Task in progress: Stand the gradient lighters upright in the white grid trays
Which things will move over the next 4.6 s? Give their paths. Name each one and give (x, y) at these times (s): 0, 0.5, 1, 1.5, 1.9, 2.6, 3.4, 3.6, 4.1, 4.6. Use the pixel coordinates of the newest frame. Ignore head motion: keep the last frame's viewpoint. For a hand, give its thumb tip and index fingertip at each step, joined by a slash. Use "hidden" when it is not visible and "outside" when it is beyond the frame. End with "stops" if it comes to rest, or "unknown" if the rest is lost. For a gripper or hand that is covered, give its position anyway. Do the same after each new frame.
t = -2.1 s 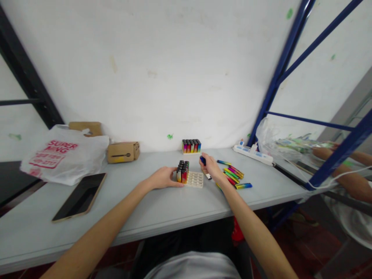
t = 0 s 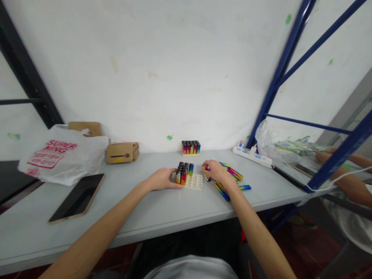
silver-gold gradient lighter: (207, 173) (205, 160) (206, 160) (208, 157) (210, 158) (194, 173) (190, 172) stops
magenta-yellow gradient lighter: (212, 176) (212, 176) (212, 176) (212, 176) (212, 176) (212, 176) (212, 176) (212, 176) (209, 172) (203, 156)
right hand: (202, 170)/(203, 167) (201, 160)/(199, 158) (202, 156)/(204, 160) (203, 154)/(206, 163) (205, 158)/(207, 164) (196, 170)/(198, 173) (195, 167)/(199, 169) (211, 162)/(210, 162) (210, 176)/(211, 175) (199, 159)/(199, 158)

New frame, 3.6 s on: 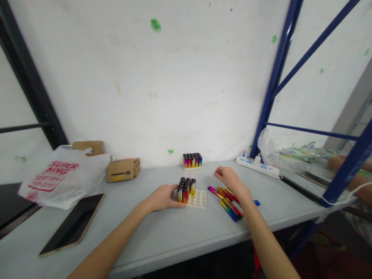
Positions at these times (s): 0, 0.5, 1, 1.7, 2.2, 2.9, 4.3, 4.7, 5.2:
magenta-yellow gradient lighter: (215, 192) (213, 188) (204, 171) (207, 174) (206, 179) (204, 181) (193, 191) stops
blue-yellow gradient lighter: (229, 178) (229, 178) (229, 178) (229, 178) (229, 178) hidden hidden (227, 177) (223, 161)
right hand: (214, 176)/(214, 176) (214, 191)/(215, 190) (201, 174)/(202, 173) (199, 172)/(207, 181) (200, 179)/(208, 185) (199, 180)/(200, 184) (215, 174)/(216, 174) (226, 181)/(223, 177) (220, 162)/(217, 159)

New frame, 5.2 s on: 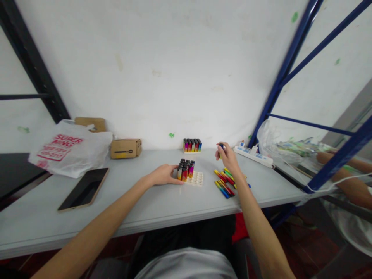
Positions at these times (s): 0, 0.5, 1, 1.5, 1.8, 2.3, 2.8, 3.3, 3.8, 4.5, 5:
blue-yellow gradient lighter: (221, 147) (202, 159) (198, 161) (198, 168) (192, 174) stops
red-yellow gradient lighter: (238, 172) (238, 172) (238, 172) (238, 172) (238, 172) (238, 172) (238, 172) (238, 172) (233, 170) (212, 155) (204, 159)
right hand: (219, 148)/(216, 145) (195, 157)/(202, 165) (191, 160)/(195, 165) (191, 164)/(194, 168) (189, 171)/(192, 168) (188, 173)/(194, 171) (207, 162)/(210, 163) (233, 175)/(234, 169) (229, 172)/(230, 171) (210, 156)/(208, 155) (197, 157)/(206, 164)

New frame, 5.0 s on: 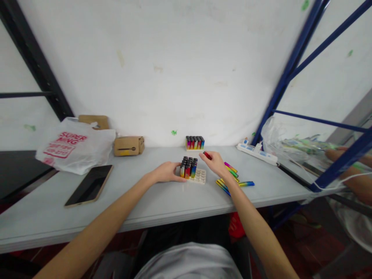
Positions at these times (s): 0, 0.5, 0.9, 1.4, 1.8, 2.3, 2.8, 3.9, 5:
red-yellow gradient lighter: (208, 156) (207, 155) (202, 166) (194, 173) stops
red-yellow gradient lighter: (222, 174) (222, 174) (222, 174) (222, 174) (222, 174) (222, 174) (218, 172) (210, 154) (204, 161)
right hand: (200, 154)/(209, 161) (200, 154)/(205, 160) (196, 160)/(202, 166) (192, 173)/(196, 169) (193, 174)/(198, 172) (212, 160)/(215, 163) (218, 173)/(218, 171) (205, 148)/(208, 158) (202, 157)/(205, 163)

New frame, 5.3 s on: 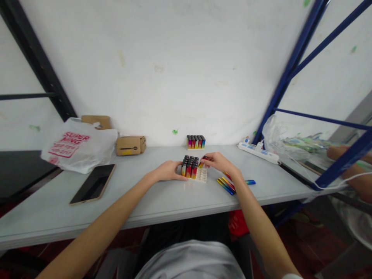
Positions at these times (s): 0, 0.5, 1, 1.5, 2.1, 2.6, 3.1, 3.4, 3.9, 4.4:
magenta-yellow gradient lighter: (231, 166) (231, 166) (231, 166) (230, 162) (214, 150) (210, 154) (209, 153) (207, 154) (203, 163) (201, 166)
right hand: (202, 161)/(204, 165) (206, 163)/(203, 160) (231, 166)/(230, 163) (231, 166)/(231, 165) (213, 150)/(209, 149) (207, 145)/(212, 157) (206, 146)/(208, 157) (206, 149)/(204, 156) (202, 161)/(204, 160) (199, 163)/(204, 162)

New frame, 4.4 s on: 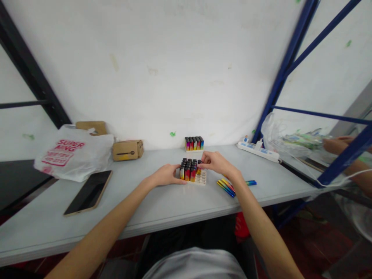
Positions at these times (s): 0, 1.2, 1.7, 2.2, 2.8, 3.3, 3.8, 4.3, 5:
blue-yellow gradient lighter: (251, 183) (251, 183) (251, 183) (251, 183) (236, 166) (223, 145) (221, 150) (213, 153) (199, 170)
bunch of gradient lighters: (227, 186) (227, 186) (218, 175) (216, 172) stops
right hand: (198, 166)/(203, 165) (226, 167)/(223, 157) (220, 182)/(216, 168) (225, 148)/(223, 147) (233, 166)/(231, 161) (220, 144)/(216, 144) (214, 148)/(219, 156) (208, 151)/(211, 157) (199, 167)/(206, 169)

